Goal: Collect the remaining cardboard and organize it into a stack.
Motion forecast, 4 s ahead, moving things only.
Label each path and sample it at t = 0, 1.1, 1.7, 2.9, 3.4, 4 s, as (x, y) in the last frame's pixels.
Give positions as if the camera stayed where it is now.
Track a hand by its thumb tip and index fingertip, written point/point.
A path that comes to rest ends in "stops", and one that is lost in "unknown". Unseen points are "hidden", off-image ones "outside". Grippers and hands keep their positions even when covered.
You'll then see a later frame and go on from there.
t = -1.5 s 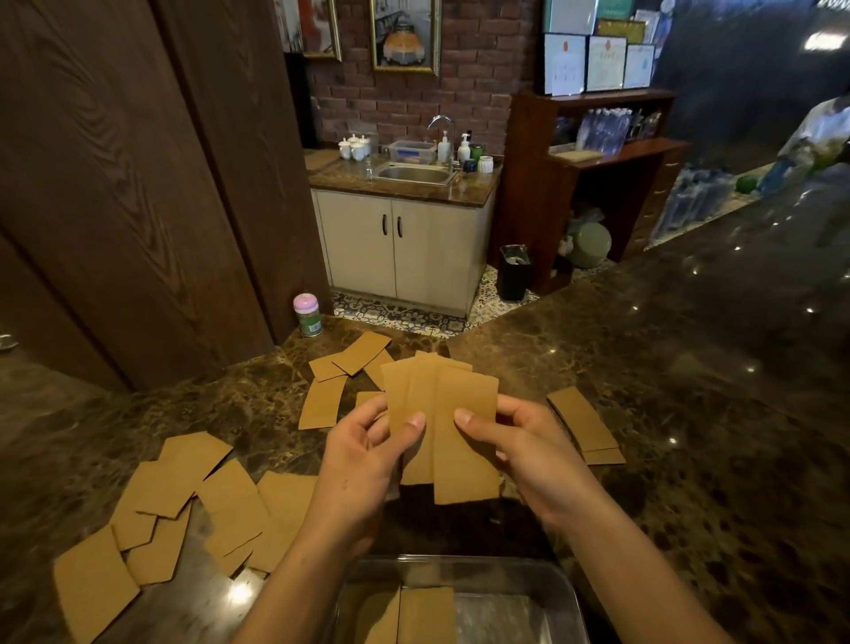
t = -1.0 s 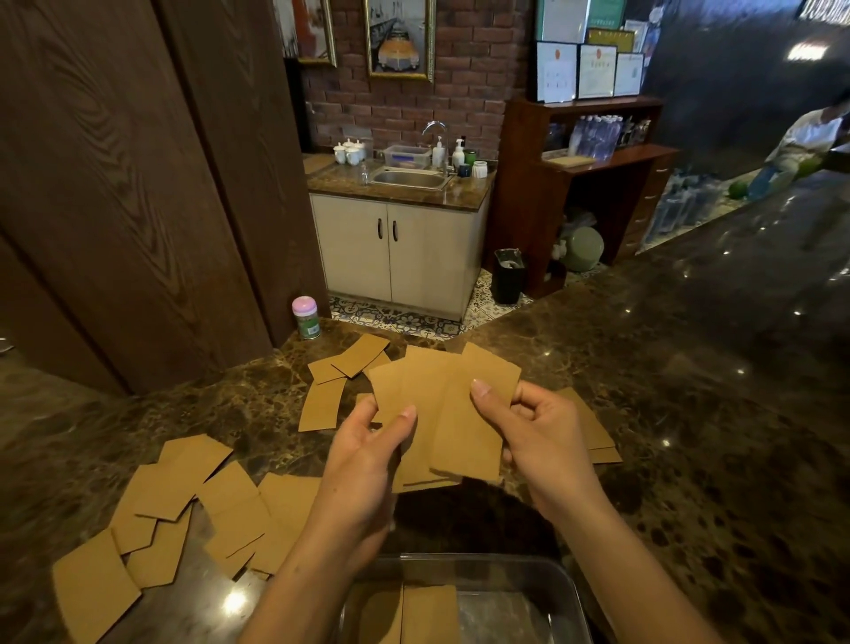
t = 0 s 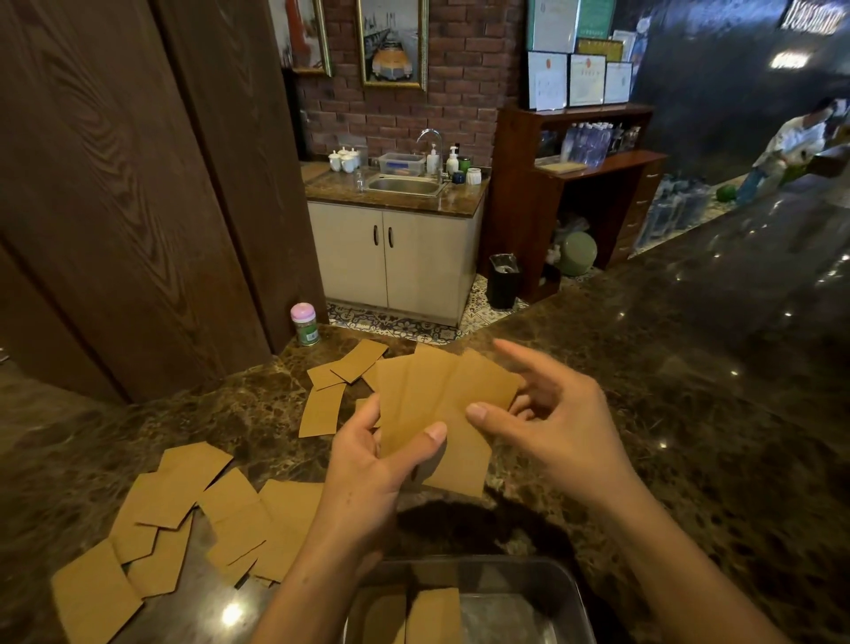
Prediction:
stack of brown cardboard sleeves: (442, 412) (399, 389) (453, 399) (445, 431) (423, 407) (446, 420)
left hand: (443, 433)/(430, 390) (416, 412)/(392, 373) (438, 408)/(401, 358) (470, 461)/(454, 415) (426, 429)/(393, 384) (431, 420)/(445, 401)
right hand: (474, 409)/(499, 330) (497, 414)/(485, 381) (483, 398)/(477, 376) (457, 410)/(458, 402) (461, 403)/(452, 397) (470, 400)/(461, 384)

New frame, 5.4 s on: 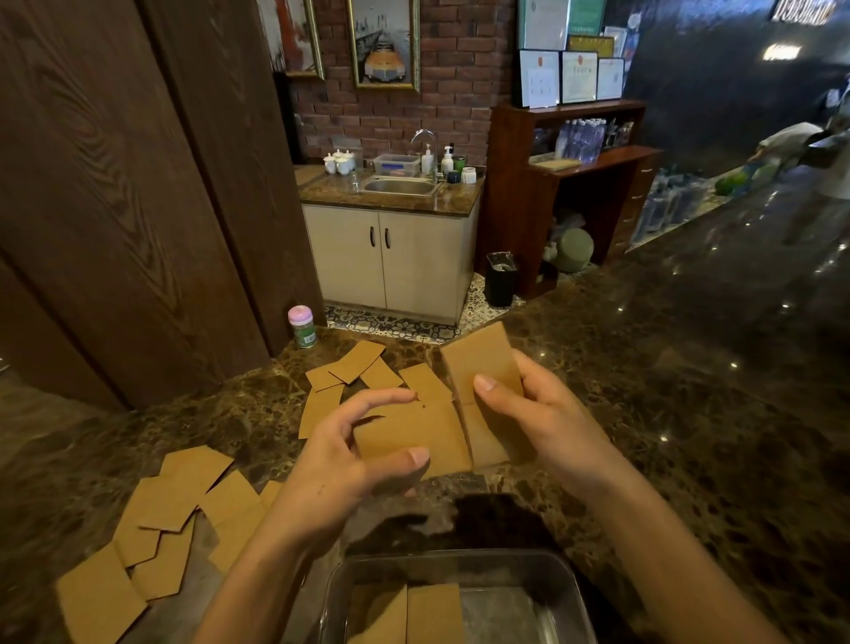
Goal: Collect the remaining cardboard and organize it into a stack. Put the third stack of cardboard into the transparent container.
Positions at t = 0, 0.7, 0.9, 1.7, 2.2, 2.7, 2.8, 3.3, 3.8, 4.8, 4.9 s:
stack of brown cardboard sleeves: (454, 418) (416, 444) (410, 467) (458, 452) (478, 435) (467, 421) (463, 411) (454, 423) (445, 386) (460, 391) (459, 384)
single brown cardboard sleeve: (368, 408) (368, 408) (368, 408) (368, 408) (400, 412) (391, 396) (400, 397) hidden hidden hidden hidden
single brown cardboard sleeve: (356, 361) (356, 361) (356, 361) (356, 361) (356, 361) (356, 361) (356, 361) (356, 361) (373, 358) (363, 373) (367, 378)
single brown cardboard sleeve: (425, 384) (425, 384) (425, 384) (425, 384) (425, 384) (425, 384) (425, 384) (425, 384) (425, 384) (428, 372) (422, 357)
left hand: (428, 462)/(416, 397) (417, 392)/(427, 371) (380, 381)/(427, 394) (435, 389)/(461, 384) (404, 420)/(398, 395) (363, 379)/(386, 389) (370, 380)/(395, 383) (429, 394)/(452, 389) (382, 377)/(361, 354) (347, 372)/(368, 372) (351, 380)/(373, 373)
right hand: (480, 376)/(464, 356) (408, 428)/(441, 357) (412, 566)/(422, 479) (438, 435)/(421, 429) (466, 418)/(456, 412) (455, 405)/(448, 394) (455, 396)/(446, 382) (443, 409)/(436, 393) (437, 384)/(434, 376) (448, 384)/(448, 369) (444, 376)/(447, 355)

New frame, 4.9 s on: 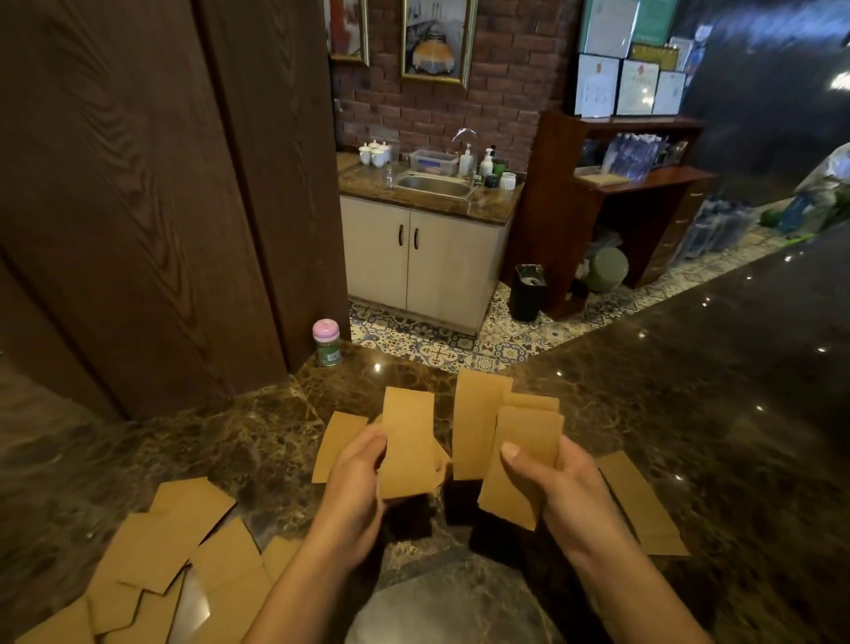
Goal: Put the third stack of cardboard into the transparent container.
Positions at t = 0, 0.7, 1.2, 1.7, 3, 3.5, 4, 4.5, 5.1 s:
stack of brown cardboard sleeves: (519, 462) (609, 576) outside outside (745, 625) (624, 619) outside outside outside
single brown cardboard sleeve: (408, 441) (422, 550) outside outside outside outside hidden hidden hidden
left hand: (385, 433)/(410, 425) (424, 542)/(403, 471) outside/(458, 556) (541, 615)/(492, 537) (505, 575)/(575, 565) (535, 606)/(557, 539) outside/(601, 603) outside/(536, 577) outside
right hand: (502, 449)/(506, 420) (597, 592)/(559, 561) outside/(545, 620) outside/(583, 586) (733, 631)/(689, 518) (626, 609)/(599, 520) outside/(657, 517) outside outside

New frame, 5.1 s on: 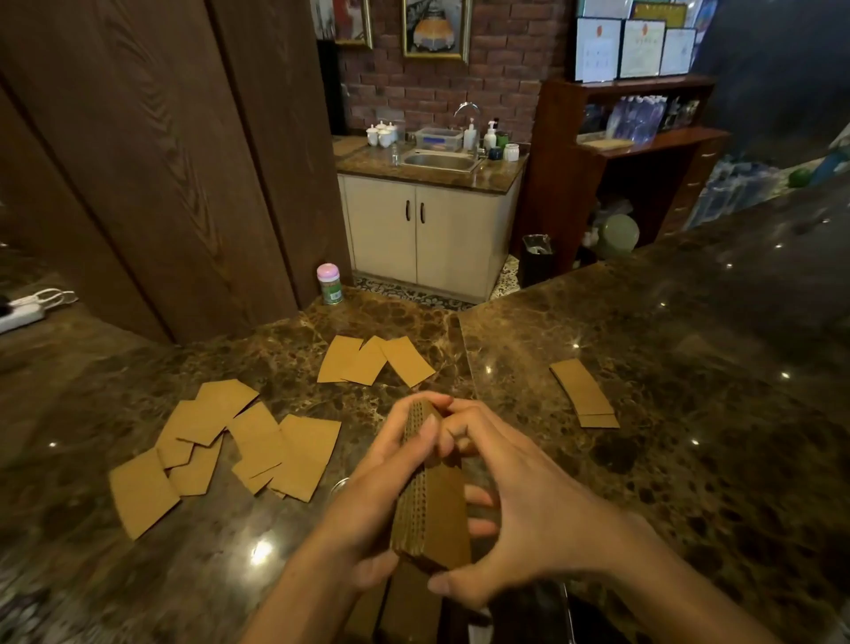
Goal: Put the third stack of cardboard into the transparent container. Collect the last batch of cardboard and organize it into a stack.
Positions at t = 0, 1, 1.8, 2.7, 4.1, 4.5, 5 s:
stack of brown cardboard sleeves: (432, 491) (457, 575) (467, 600) (458, 577) (465, 544) stops
batch of brown cardboard sleeves: (226, 444) (226, 444) (226, 444) (226, 444) (296, 439) (301, 422) (308, 409)
left hand: (446, 409)/(458, 409) outside/(435, 612) (401, 625)/(417, 600) (413, 607)/(416, 596) (284, 448)/(265, 402) (278, 425)/(258, 392) (282, 382)/(291, 377)
right hand: (433, 575)/(436, 455) outside/(447, 544) outside/(451, 553) (462, 606)/(454, 546) (290, 442)/(318, 426) (304, 415)/(309, 395) (318, 395)/(323, 374)

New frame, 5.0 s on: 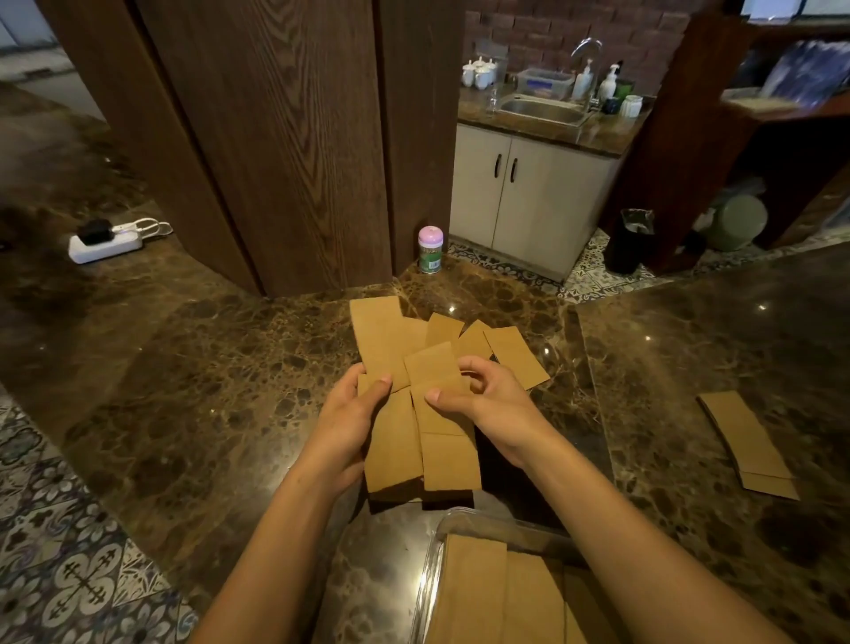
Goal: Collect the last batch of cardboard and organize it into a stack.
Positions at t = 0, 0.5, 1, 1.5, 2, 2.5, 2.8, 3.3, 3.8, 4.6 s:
batch of brown cardboard sleeves: (414, 409) (465, 381) (562, 374) (634, 395) (649, 407) (678, 421) (698, 437) (705, 436) (656, 455) (681, 458)
left hand: (390, 374)/(398, 367) (438, 365)/(440, 335) (559, 376)/(538, 324) (603, 394)/(579, 345) (615, 394)/(578, 347) (634, 383)/(613, 355) (675, 404)/(627, 364) (644, 419)/(616, 373) (633, 392)/(584, 373) (610, 401)/(612, 361)
right hand: (429, 397)/(433, 369) (538, 344)/(536, 318) (559, 369)/(575, 338) (667, 389)/(660, 369) (728, 413)/(709, 374) (750, 434)/(732, 387) (710, 443)/(695, 401) (752, 436)/(727, 388) (694, 495)/(683, 431) (692, 453)/(679, 389)

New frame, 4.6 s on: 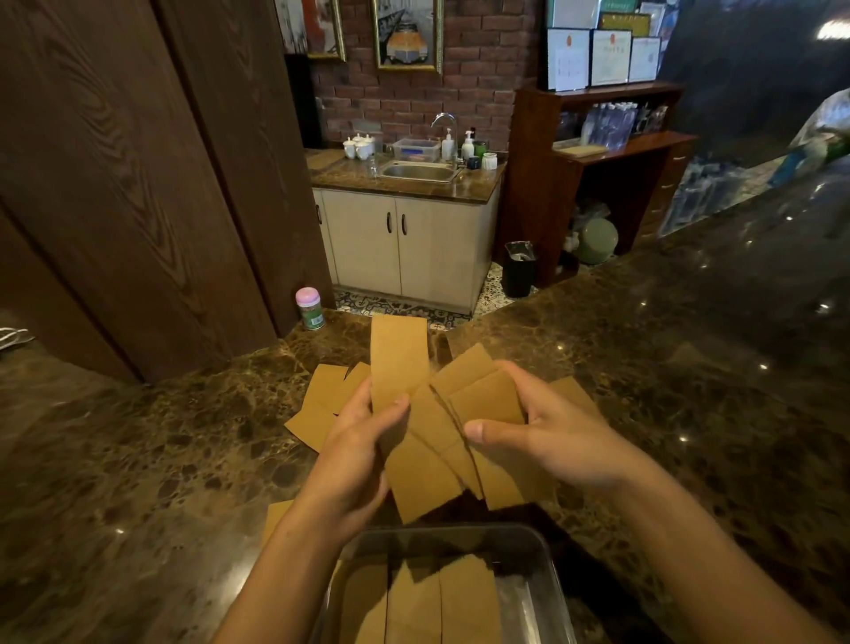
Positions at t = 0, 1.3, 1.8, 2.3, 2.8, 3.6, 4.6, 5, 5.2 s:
batch of brown cardboard sleeves: (445, 428) (441, 406) (458, 431) (476, 433) (530, 432) (495, 429) (479, 443) (463, 450) (454, 471)
left hand: (413, 400)/(416, 369) (414, 392)/(434, 386) (438, 424)/(417, 389) (392, 396)/(412, 391) (402, 430)/(416, 429) (422, 408)/(419, 369) (461, 395)/(453, 388) (476, 416)/(481, 388) (456, 390)/(455, 356)
right hand: (467, 424)/(458, 379) (452, 452)/(458, 418) (459, 432)/(455, 398) (481, 424)/(478, 397) (527, 407)/(514, 380) (507, 407)/(505, 377) (471, 427)/(461, 387) (455, 452)/(480, 344) (446, 574)/(445, 447)

